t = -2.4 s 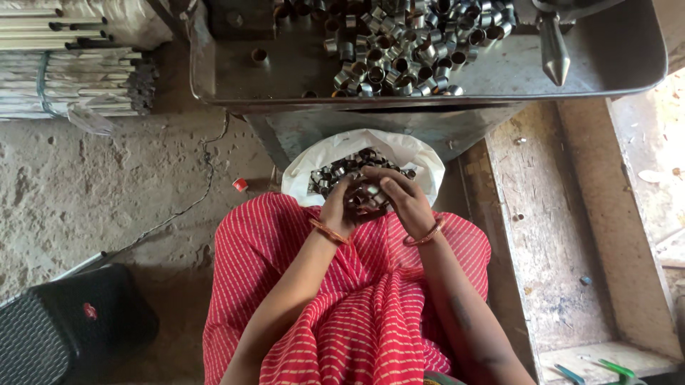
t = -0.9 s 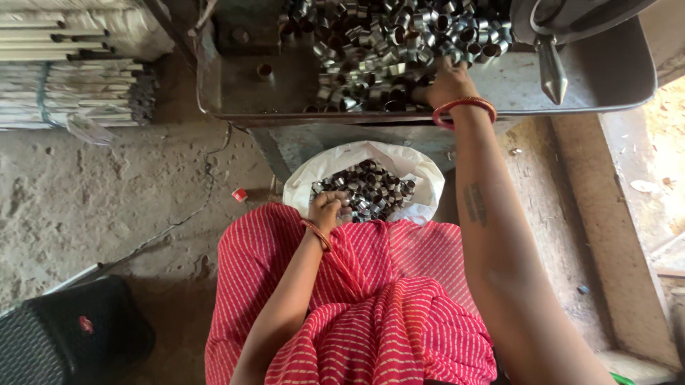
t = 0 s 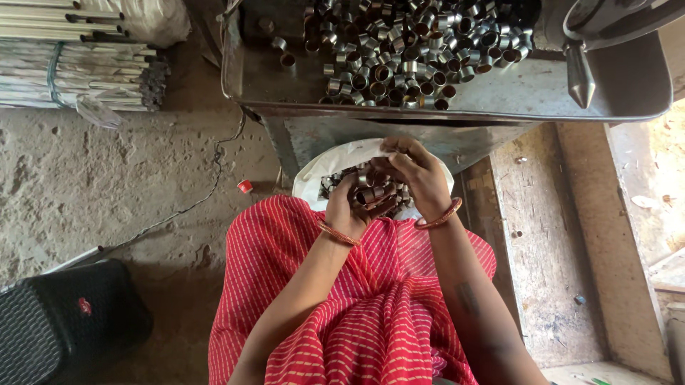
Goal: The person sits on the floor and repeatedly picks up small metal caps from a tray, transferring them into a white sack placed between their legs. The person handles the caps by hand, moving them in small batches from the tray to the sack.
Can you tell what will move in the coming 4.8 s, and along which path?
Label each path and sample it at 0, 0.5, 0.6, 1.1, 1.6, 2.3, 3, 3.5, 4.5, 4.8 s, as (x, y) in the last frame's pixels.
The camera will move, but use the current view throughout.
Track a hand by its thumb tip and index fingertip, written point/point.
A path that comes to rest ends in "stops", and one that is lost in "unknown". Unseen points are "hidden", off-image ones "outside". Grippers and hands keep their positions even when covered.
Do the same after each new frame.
handful of metal caps: hidden hidden hidden (320, 50) (324, 76) (293, 52) (377, 151) (391, 171) (374, 185) (375, 187)
left hand: (353, 173)/(373, 170) (362, 163)/(364, 150) (361, 147)/(365, 130) (345, 62)/(318, 39) (335, 105)/(322, 75) (265, 26)/(286, 35) (367, 150)/(387, 131) (380, 172)/(392, 156) (362, 165)/(378, 164) (365, 167)/(381, 168)
right hand: (395, 156)/(388, 146) (433, 129)/(429, 124) (462, 102)/(462, 95) (412, 100)/(436, 69) (433, 89)/(444, 68) (462, 68)/(460, 63) (460, 70)/(458, 62) (459, 69)/(458, 59) (387, 170)/(378, 152) (427, 124)/(422, 116)

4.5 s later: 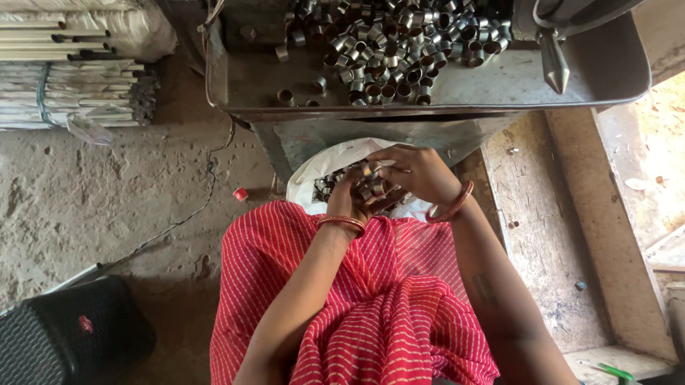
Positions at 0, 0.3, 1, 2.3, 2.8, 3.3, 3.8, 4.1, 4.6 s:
left hand: (358, 166)/(373, 164) (360, 168)/(376, 168) (343, 101)/(337, 82) (330, 84)/(325, 80) (330, 86)/(324, 82) (332, 82)/(322, 79) (347, 76)/(329, 75) (360, 94)/(348, 63) (348, 99)/(350, 65)
right hand: (382, 170)/(373, 153) (420, 123)/(415, 115) (436, 77)/(455, 58) outside outside outside outside (443, 86)/(439, 72) (420, 89)/(433, 74)

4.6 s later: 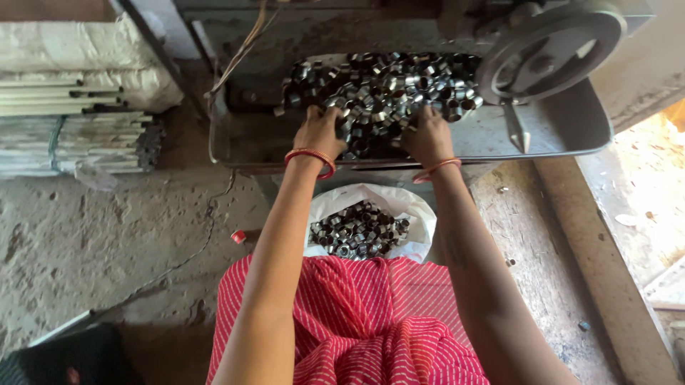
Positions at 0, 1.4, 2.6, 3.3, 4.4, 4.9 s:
handful of metal caps: hidden (335, 134) (339, 120) (341, 107) hidden hidden
left hand: (338, 144)/(338, 114) (367, 154)/(332, 114) (318, 108)/(339, 105) (327, 107)/(336, 91) (348, 170)/(358, 164) (343, 140)/(335, 116)
right hand: (406, 131)/(416, 117) (401, 139)/(415, 118) (409, 115)/(425, 113) (413, 113)/(427, 119) (419, 118)/(434, 126) (419, 119)/(435, 120)

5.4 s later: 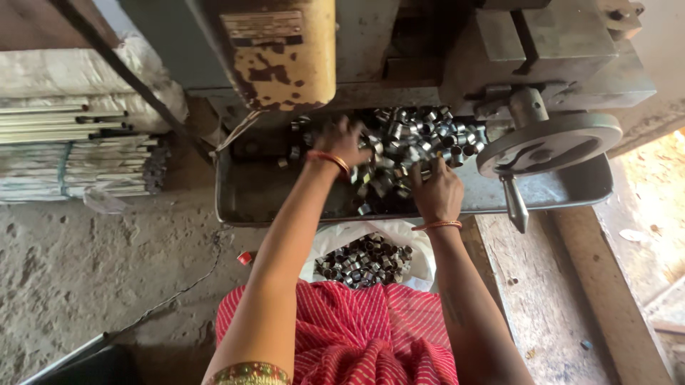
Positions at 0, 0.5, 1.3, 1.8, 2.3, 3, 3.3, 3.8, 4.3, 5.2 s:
handful of metal caps: (345, 130) (318, 144) (361, 241) hidden hidden hidden hidden hidden hidden hidden
handful of metal caps: hidden hidden hidden (290, 168) (301, 173) (342, 214) (361, 234) hidden hidden hidden
handful of metal caps: hidden hidden hidden hidden hidden hidden hidden (316, 184) (308, 169) (351, 236)
left hand: (367, 153)/(356, 122) (313, 128)/(314, 126) (358, 239)/(362, 224) (325, 194)/(309, 158) (308, 171)/(311, 153) (322, 206)/(340, 193) (357, 236)/(367, 219) (325, 205)/(325, 179) (295, 173)/(301, 154) (333, 215)/(360, 212)
right hand: (416, 163)/(428, 168) (419, 158)/(432, 164) (419, 154)/(434, 161) (420, 156)/(434, 166) (422, 159)/(434, 168) (425, 154)/(437, 162) (423, 154)/(437, 160) (426, 157)/(438, 167) (426, 157)/(437, 166) (424, 177)/(417, 172)

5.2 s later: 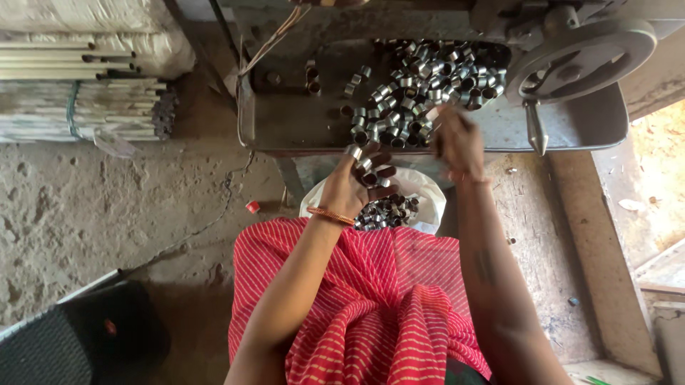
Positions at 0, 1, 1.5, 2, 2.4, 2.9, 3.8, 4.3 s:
handful of metal caps: (441, 130) (427, 195) (485, 240) (471, 248) (458, 245) (466, 250) (381, 222) (362, 218)
handful of metal caps: hidden hidden (345, 92) (351, 119) (387, 184) (376, 193) hidden hidden
left hand: (351, 147)/(377, 146) (382, 120)/(366, 108) (356, 112)/(359, 101) (330, 98)/(344, 95) (373, 195)/(389, 160) (375, 190)/(379, 174) (374, 190)/(389, 202) (348, 199)/(365, 197)
right hand: (444, 111)/(436, 109) (420, 180)/(416, 179) (482, 222)/(476, 219) (469, 238)/(460, 225) (460, 222)/(444, 224) (470, 227)/(454, 230) (396, 207)/(394, 190) (417, 124)/(436, 99)

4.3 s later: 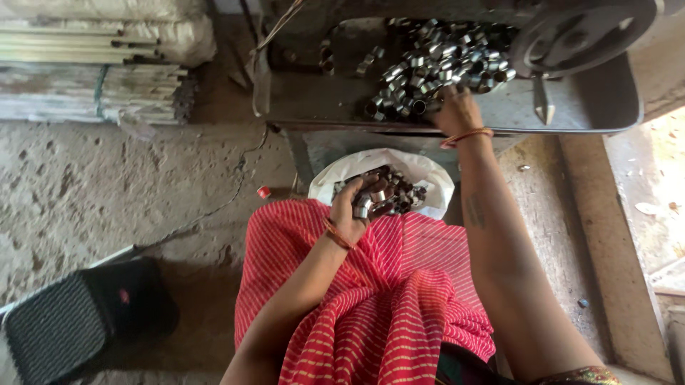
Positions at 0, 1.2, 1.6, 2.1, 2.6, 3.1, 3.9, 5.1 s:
handful of metal caps: (444, 98) (418, 179) (436, 208) (460, 253) (447, 243) (406, 188) hidden hidden
handful of metal caps: hidden hidden (388, 108) (369, 93) (349, 82) (389, 184) hidden hidden
left hand: (358, 180)/(375, 179) (390, 183)/(391, 186) (400, 117)/(389, 108) (380, 104)/(377, 87) (338, 72)/(347, 69) (377, 150)/(398, 161) (389, 96)/(388, 89) (353, 105)/(347, 91)
right hand: (428, 115)/(447, 91) (418, 172)/(410, 167) (455, 189)/(433, 190) (470, 233)/(451, 235) (455, 226)/(437, 223) (399, 183)/(401, 154) (474, 216)/(468, 216) (456, 187)/(464, 168)

